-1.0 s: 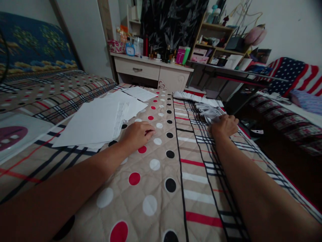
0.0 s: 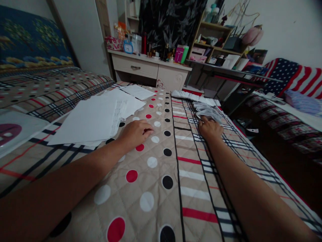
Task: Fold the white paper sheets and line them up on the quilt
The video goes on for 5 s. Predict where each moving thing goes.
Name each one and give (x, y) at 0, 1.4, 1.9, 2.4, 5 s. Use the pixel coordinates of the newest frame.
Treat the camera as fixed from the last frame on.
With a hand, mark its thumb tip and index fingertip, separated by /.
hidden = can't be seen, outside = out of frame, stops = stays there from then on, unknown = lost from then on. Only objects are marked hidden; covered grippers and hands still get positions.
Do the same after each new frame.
white paper sheet with printed side: (88, 122) (88, 122) (82, 118) hidden (160, 125)
left hand: (152, 131)/(153, 132) (101, 129)/(101, 115) (90, 139)/(96, 126) unknown
right hand: (202, 121)/(202, 118) (157, 141)/(159, 128) unknown

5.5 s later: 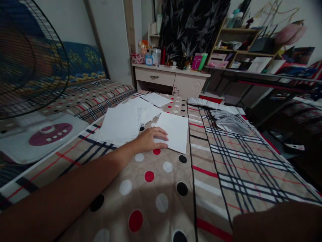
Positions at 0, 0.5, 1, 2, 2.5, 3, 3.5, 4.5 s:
white paper sheet with printed side: (172, 132) (172, 128) (172, 129) (183, 130) (190, 131) (186, 132) (183, 135) (176, 139)
white paper sheet: hidden hidden hidden (167, 137) (126, 114) (125, 124) (122, 127) (122, 127)
left hand: (167, 147)/(168, 142) (168, 141)/(168, 141) (167, 142)/(168, 141) (158, 140)/(168, 135) (111, 107)/(123, 99) (116, 146)/(123, 139) (174, 137)/(172, 137) (169, 130)/(166, 127)

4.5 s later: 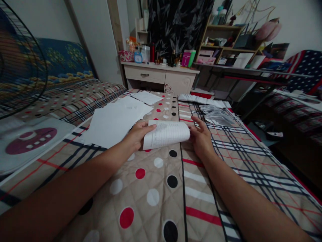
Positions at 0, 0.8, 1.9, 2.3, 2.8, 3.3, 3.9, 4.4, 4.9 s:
white paper sheet with printed side: (167, 134) (170, 130) (170, 128) (170, 132) (166, 133) (170, 135) (170, 134) (171, 135) (173, 136)
left hand: (159, 126)/(156, 124) (156, 140)/(165, 129) (160, 130)/(159, 126) (160, 130)/(157, 132) (156, 125)/(154, 128) (160, 130)/(157, 129) (156, 126)/(154, 127) stops
right hand: (188, 126)/(191, 118) (180, 136)/(176, 133) (181, 130)/(184, 132) (184, 127)/(183, 128) (181, 130)/(182, 132) (184, 128)/(189, 130) (189, 126)/(189, 126) (190, 125)/(192, 126) (191, 125)/(193, 128)

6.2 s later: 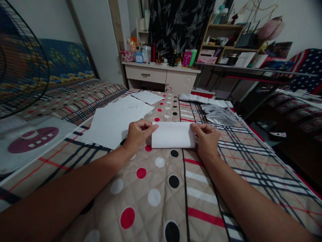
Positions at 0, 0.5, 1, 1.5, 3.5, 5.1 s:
white paper sheet with printed side: (173, 135) (173, 136) (170, 140) (169, 141) (173, 143) (173, 144)
left hand: (158, 126)/(154, 128) (158, 127)/(151, 127) (157, 131)/(152, 125) (155, 132)/(159, 131) (154, 148)/(163, 136) unknown
right hand: (193, 124)/(195, 128) (191, 125)/(196, 128) (185, 131)/(192, 131) (184, 134)/(188, 135) (132, 170)/(148, 136) (138, 140)/(150, 121)

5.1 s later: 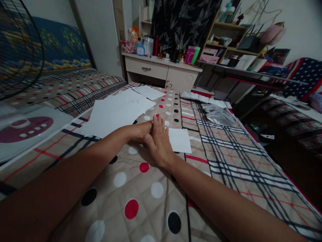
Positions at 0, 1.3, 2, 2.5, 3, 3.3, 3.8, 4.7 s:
white paper sheet with printed side: (176, 140) (169, 137) (169, 123) (175, 123) (173, 130) (172, 121) (173, 126) (173, 135)
right hand: (142, 135)/(153, 117) (179, 137)/(183, 127) (187, 128)/(194, 119) (187, 134)/(182, 127) (181, 133)/(180, 130) (182, 132)/(180, 132) (180, 133)/(184, 137) (183, 132)/(186, 134)

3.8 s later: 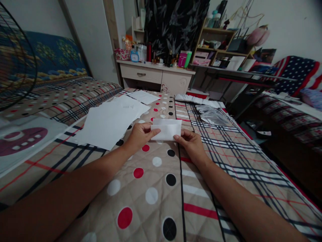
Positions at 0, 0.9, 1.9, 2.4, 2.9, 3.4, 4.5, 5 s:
white paper sheet with printed side: (166, 130) (167, 138) (169, 138) (169, 139) (169, 138) (168, 138) (164, 144) (165, 146)
left hand: (161, 131)/(159, 135) (161, 132)/(159, 136) (161, 134)/(153, 139) (161, 134)/(154, 140) (162, 134)/(153, 139) (162, 134)/(155, 135) (156, 139)/(159, 135) (158, 147)/(164, 142)
right hand: (174, 136)/(177, 140) (176, 135)/(179, 136) (180, 132)/(183, 134) (181, 132)/(185, 134) (181, 132)/(186, 134) (180, 132)/(186, 134) (175, 140)/(175, 141) (175, 140)/(175, 141)

